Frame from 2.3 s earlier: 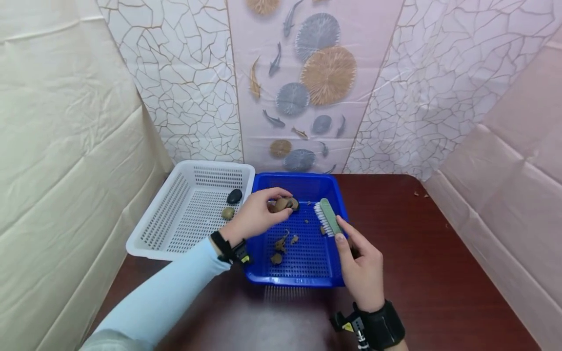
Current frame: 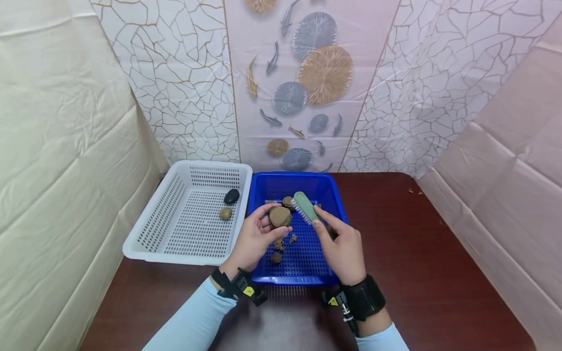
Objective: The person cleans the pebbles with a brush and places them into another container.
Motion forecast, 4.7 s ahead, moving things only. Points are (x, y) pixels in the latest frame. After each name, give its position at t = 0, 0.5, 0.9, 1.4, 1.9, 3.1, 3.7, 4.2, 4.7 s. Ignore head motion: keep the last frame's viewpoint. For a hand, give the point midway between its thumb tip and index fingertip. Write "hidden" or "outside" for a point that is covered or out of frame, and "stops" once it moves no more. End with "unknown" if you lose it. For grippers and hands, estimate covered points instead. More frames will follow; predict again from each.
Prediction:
green scrub brush: (306, 210) (302, 211) (302, 213) (300, 211) (300, 212) (296, 216) (297, 216) (294, 220) (298, 221)

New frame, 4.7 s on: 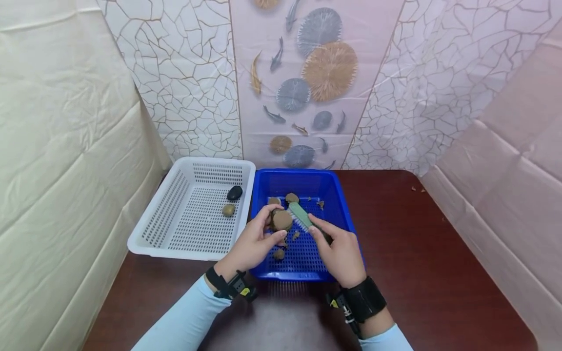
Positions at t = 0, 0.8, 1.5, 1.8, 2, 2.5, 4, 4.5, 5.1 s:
green scrub brush: (302, 218) (299, 215) (307, 214) (304, 219) (305, 213) (304, 211) (299, 212) (302, 209) (306, 207)
mud-coated olive pebble: (281, 220) (281, 222) (278, 217) (279, 217) (277, 218) (278, 219) (280, 215) (280, 210) (280, 209)
left hand: (291, 219) (286, 218) (282, 215) (284, 215) (285, 216) (287, 217) (289, 215) (289, 209) (288, 208)

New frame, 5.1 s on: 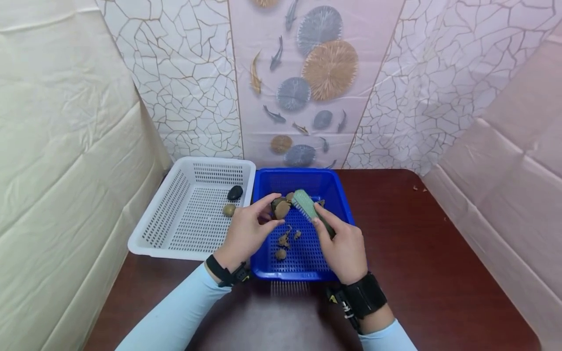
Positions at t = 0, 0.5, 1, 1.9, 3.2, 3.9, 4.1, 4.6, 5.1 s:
green scrub brush: (306, 207) (301, 207) (299, 216) (304, 214) (299, 212) (306, 207) (300, 213) (302, 214) (308, 212)

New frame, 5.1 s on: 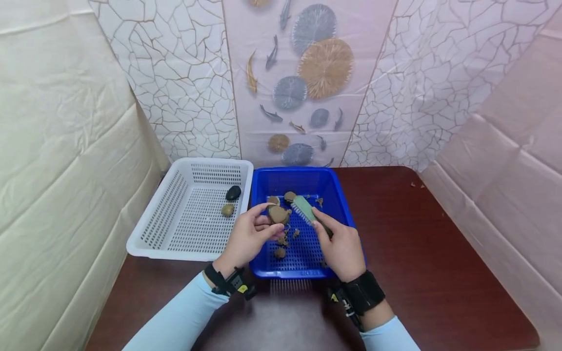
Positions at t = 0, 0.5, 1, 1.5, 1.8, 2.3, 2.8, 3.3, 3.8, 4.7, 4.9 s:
green scrub brush: (306, 211) (306, 211) (301, 211) (301, 211) (291, 214) (294, 216) (292, 213) (296, 215) (300, 213) (291, 215) (300, 207)

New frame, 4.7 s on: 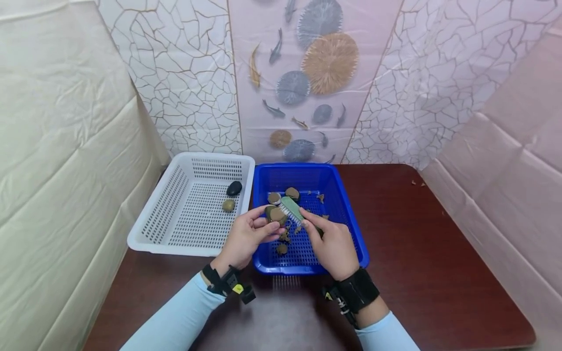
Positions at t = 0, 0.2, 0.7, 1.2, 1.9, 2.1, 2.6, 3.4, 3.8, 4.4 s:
green scrub brush: (293, 212) (303, 204) (308, 206) (304, 209) (295, 213) (302, 212) (300, 206) (300, 207) (296, 211) (296, 212)

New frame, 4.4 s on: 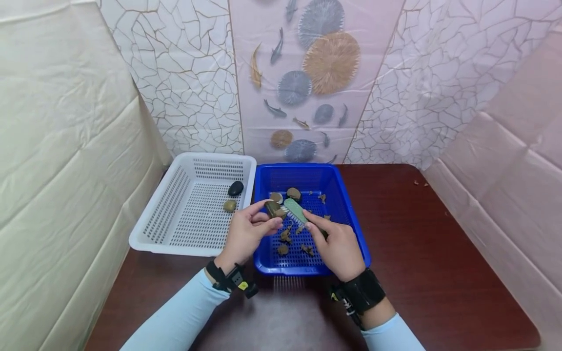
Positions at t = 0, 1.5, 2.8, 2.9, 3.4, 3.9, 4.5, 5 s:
green scrub brush: (297, 213) (297, 210) (309, 205) (295, 211) (293, 212) (288, 214) (300, 216) (293, 214)
left hand: (282, 207) (285, 208) (288, 211) (288, 212) (288, 215) (289, 218) (289, 217) (290, 213)

